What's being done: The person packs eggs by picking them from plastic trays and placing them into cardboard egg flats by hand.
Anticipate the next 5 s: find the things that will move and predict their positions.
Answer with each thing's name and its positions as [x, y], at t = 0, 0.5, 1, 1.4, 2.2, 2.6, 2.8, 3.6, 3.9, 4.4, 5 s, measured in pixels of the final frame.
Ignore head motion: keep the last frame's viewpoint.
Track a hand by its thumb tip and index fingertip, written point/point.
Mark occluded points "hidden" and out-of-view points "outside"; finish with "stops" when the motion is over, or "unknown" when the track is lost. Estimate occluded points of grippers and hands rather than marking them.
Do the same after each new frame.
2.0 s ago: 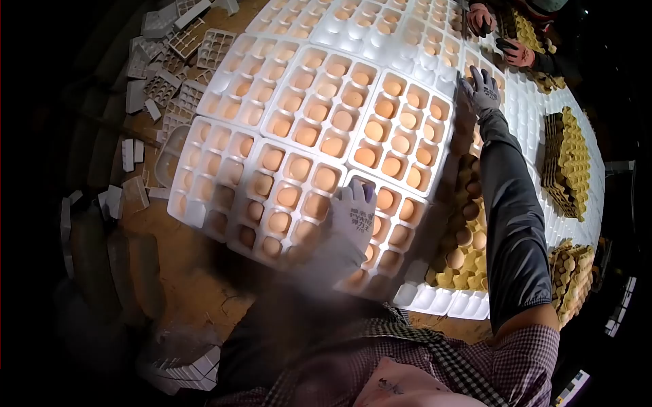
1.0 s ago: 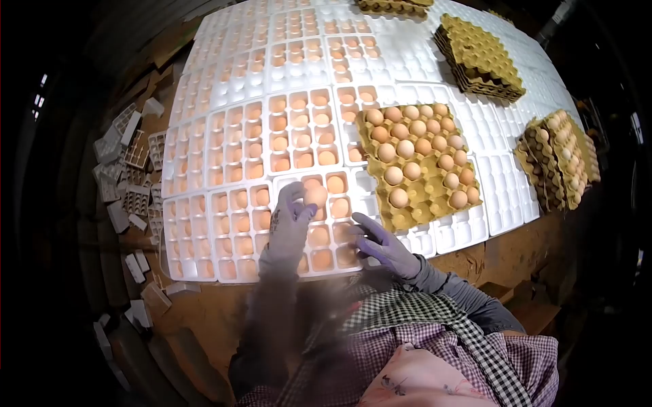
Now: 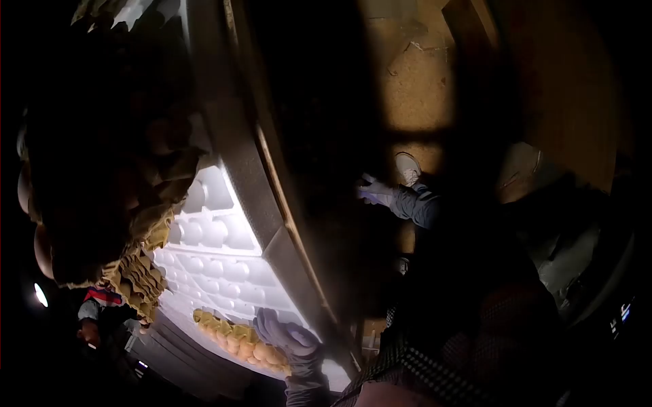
pair of pale eggs: hidden hidden hidden hidden [264, 376] [279, 393] [299, 390] hidden hidden hidden hidden
pair of brown eggs: hidden hidden hidden hidden [227, 378] [233, 371] [247, 390] [226, 352] hidden hidden hidden
brown egg: hidden hidden hidden hidden hidden hidden hidden [243, 371] [230, 350] hidden hidden
pair of brown eggs: hidden hidden hidden hidden hidden hidden hidden hidden hidden [258, 366] [245, 373]
left hand: [293, 325]/[266, 313] [292, 321]/[270, 311] [283, 355]/[257, 354] [297, 375]/[281, 377] [275, 379]/[259, 374] [283, 391]/[276, 396] [302, 387]/[295, 390] [244, 371]/[242, 371] [227, 348]/[224, 346] [271, 368]/[258, 368] [253, 373]/[242, 372]
right hand: [368, 187]/[374, 190] [346, 218]/[351, 214] [353, 361]/[342, 356] [289, 367]/[277, 371] [242, 384]/[231, 376] [243, 374]/[231, 370] [255, 390]/[246, 390] [229, 355]/[224, 353] [220, 376]/[216, 373] [257, 374]/[248, 374] [250, 370]/[233, 371]

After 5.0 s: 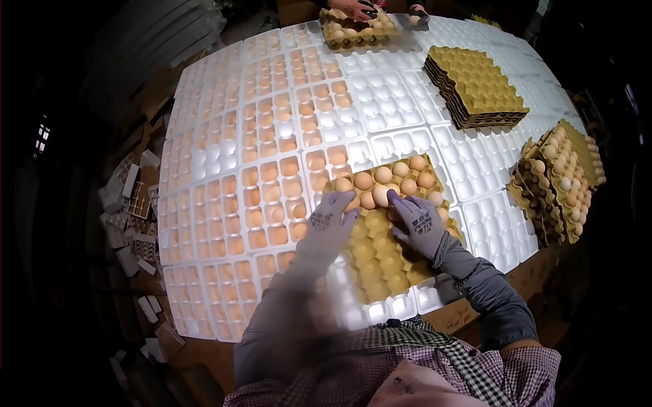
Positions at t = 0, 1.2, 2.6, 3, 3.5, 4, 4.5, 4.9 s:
pair of brown eggs: [344, 200] [346, 126] hidden hidden hidden hidden hidden hidden
pair of pale eggs: [386, 194] [369, 111] hidden hidden hidden hidden hidden hidden
brown egg: hidden hidden [315, 150] [231, 128] hidden hidden hidden hidden
pair of brown eggs: hidden hidden hidden hidden [401, 166] [415, 184] [408, 188] [232, 159]
pair of brown eggs: hidden hidden hidden hidden [418, 160] [446, 174] [439, 196] [423, 182]
left hand: [354, 217]/[354, 198] [358, 129]/[353, 123] [324, 157]/[310, 141] [235, 119]/[225, 119] [405, 172]/[404, 152] [419, 179]/[414, 171] [424, 217]/[414, 198] [249, 160]/[232, 151]
right hand: [396, 227]/[392, 198] [369, 125]/[367, 110] [314, 114]/[315, 103] [395, 133]/[393, 117] [419, 160]/[418, 151] [454, 168]/[442, 161] [431, 203]/[442, 197] [422, 203]/[423, 184]

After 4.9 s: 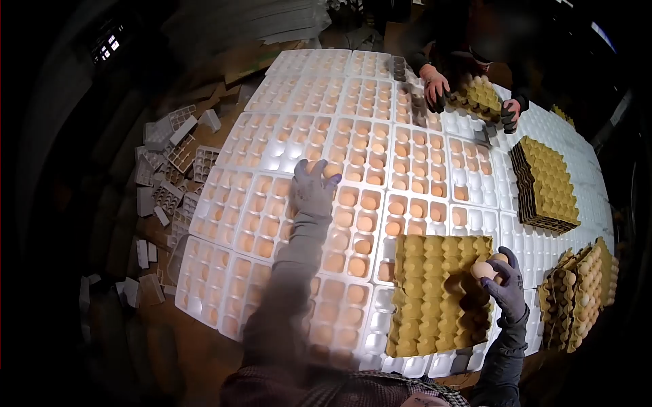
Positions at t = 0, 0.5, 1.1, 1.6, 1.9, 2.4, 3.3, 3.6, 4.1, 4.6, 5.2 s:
yellow cardboard egg flat: [440, 293] [440, 293] [440, 293] [440, 293] [440, 293] [440, 293] [440, 293] [440, 293] [440, 293] [438, 285] [581, 192]
pair of brown eggs: [324, 170] [262, 156] hidden hidden hidden hidden hidden hidden hidden hidden hidden
pair of brown eggs: [490, 267] [333, 181] [277, 147] hidden hidden hidden hidden hidden hidden hidden hidden
brown egg: hidden hidden hidden hidden hidden [498, 319] [469, 242] [477, 179] hidden hidden hidden
left hand: [341, 179]/[327, 163] [275, 158]/[266, 144] [273, 164]/[263, 146] [290, 167]/[284, 155] [303, 179]/[303, 164] [486, 312]/[497, 295] [217, 205]/[203, 202] [217, 208]/[207, 206] [250, 234]/[235, 215] [408, 327]/[395, 312] [474, 328]/[470, 312]
right hand: [483, 285]/[488, 267] [330, 199]/[333, 179] [268, 155]/[271, 145] [457, 180]/[459, 169] [501, 263]/[508, 244] [498, 322]/[504, 312] [470, 248]/[478, 235] [472, 179]/[481, 174] [493, 266]/[505, 248] [494, 326]/[499, 308] [621, 251]/[621, 235]

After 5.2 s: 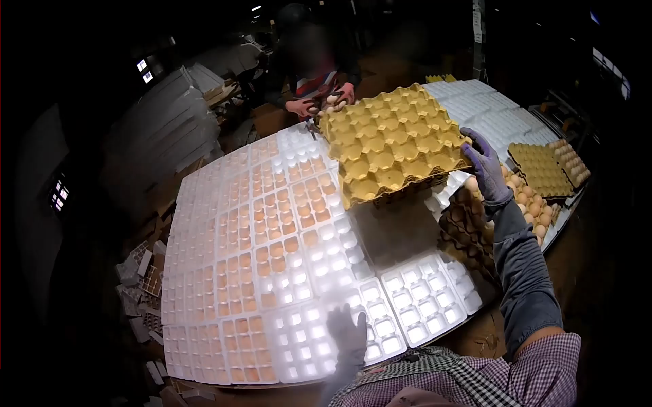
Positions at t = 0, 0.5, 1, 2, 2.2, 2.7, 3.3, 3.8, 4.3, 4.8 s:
yellow cardboard egg flat: [514, 203] [514, 203] [506, 211] [404, 295] stops
pair of brown eggs: hidden hidden hidden hidden hidden [394, 345] [373, 347] [366, 355] [323, 357] hidden
pair of brown eggs: hidden hidden hidden hidden hidden [416, 336] [407, 321] [393, 304] [338, 327] [336, 314]
left hand: [361, 315]/[346, 304] [403, 292]/[390, 283] [504, 238]/[475, 239] [376, 329]/[362, 314] [380, 321]/[361, 309] [405, 351]/[401, 339] [382, 341]/[371, 336] [378, 357]/[367, 349] [327, 348]/[317, 338] [381, 325]/[371, 305]
right hand: [460, 145]/[457, 132] [521, 172]/[519, 175] [537, 180]/[524, 180] [454, 281]/[448, 266] [448, 283]/[448, 263] [421, 349]/[409, 342] [414, 330]/[405, 320] [395, 325]/[388, 315] [332, 334]/[321, 322] [386, 304]/[372, 284]

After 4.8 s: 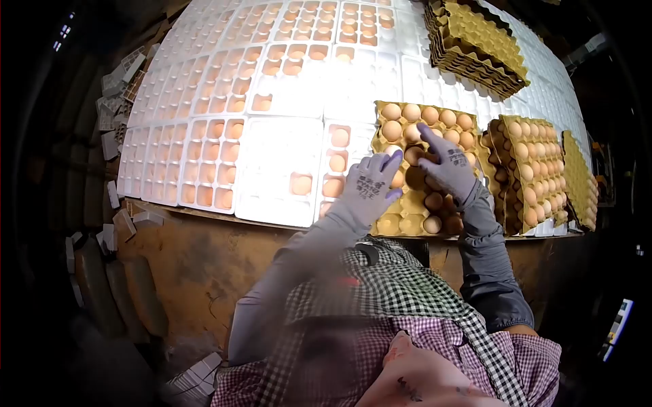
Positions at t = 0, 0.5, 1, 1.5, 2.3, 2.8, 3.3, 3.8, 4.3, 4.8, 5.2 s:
pair of brown eggs: [394, 168] [391, 141] [393, 123] [277, 145] hidden hidden hidden hidden hidden hidden hidden
pair of brown eggs: hidden [413, 127] [411, 109] [306, 100] hidden hidden hidden hidden hidden hidden hidden
pair of brown eggs: hidden hidden hidden hidden hidden [439, 135] [433, 140] [334, 102] [335, 56] hidden hidden
pair of brown eggs: hidden hidden hidden hidden [432, 112] [454, 116] [463, 121] [384, 87] [363, 66] hidden hidden
pair of brown eggs: hidden hidden hidden hidden hidden hidden hidden hidden hidden [467, 138] [474, 159]
pair of pale eggs: hidden hidden hidden hidden hidden hidden hidden hidden hidden [457, 136] [456, 155]
left hand: [392, 188]/[396, 157] [395, 173]/[400, 144] [389, 142]/[386, 113] [290, 150]/[276, 136] [395, 126]/[399, 101] [441, 140]/[444, 126] [432, 164]/[427, 148] [344, 118]/[339, 98] [343, 58]/[339, 47] [461, 141]/[466, 120] [461, 150]/[458, 135]
right hand: [415, 164]/[410, 131] [412, 145]/[408, 127] [415, 119]/[410, 103] [301, 111]/[295, 93] [435, 118]/[430, 103] [450, 115]/[455, 111] [461, 124]/[472, 119] [384, 101]/[387, 84] [359, 74]/[356, 65] [467, 141]/[474, 131] [480, 160]/[480, 151]

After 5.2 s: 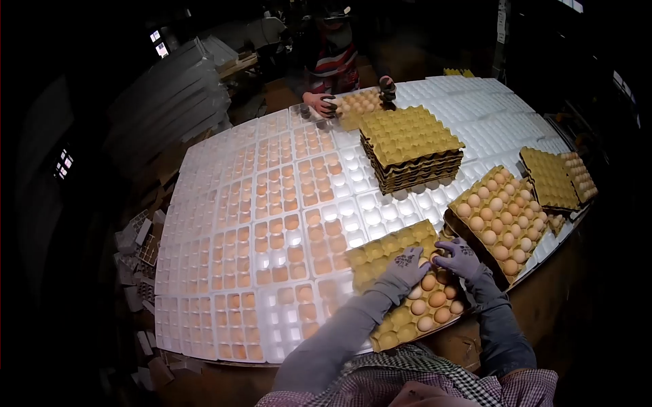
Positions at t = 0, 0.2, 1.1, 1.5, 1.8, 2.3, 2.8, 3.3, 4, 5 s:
pair of brown eggs: [438, 256] [436, 258] [384, 217] [365, 200] [370, 209] [370, 209] [370, 209] [370, 209] [370, 209] hidden
pair of pale eggs: [421, 264] [422, 270] [406, 280] [348, 233] [350, 218] hidden hidden hidden hidden hidden
pair of pale eggs: hidden hidden hidden hidden hidden hidden [403, 297] [423, 317] [270, 255] hidden
pair of brown eggs: hidden hidden hidden hidden hidden [446, 273] [454, 289] [454, 294] [395, 260] [333, 183]
left hand: [422, 258]/[418, 246] [428, 271]/[428, 247] [416, 297]/[413, 279] [358, 243]/[351, 231] [354, 221]/[348, 211] [408, 261]/[408, 247] [426, 310]/[427, 296] [423, 322]/[421, 306] [281, 255]/[275, 245] [310, 283]/[299, 272]
right hand: [439, 257]/[440, 247] [432, 264]/[436, 256] [383, 235]/[383, 217] [360, 202]/[361, 189] [394, 216]/[392, 207] [447, 281]/[452, 266] [456, 291]/[457, 283] [461, 296]/[454, 286] [398, 277]/[395, 259] [328, 182]/[329, 175]

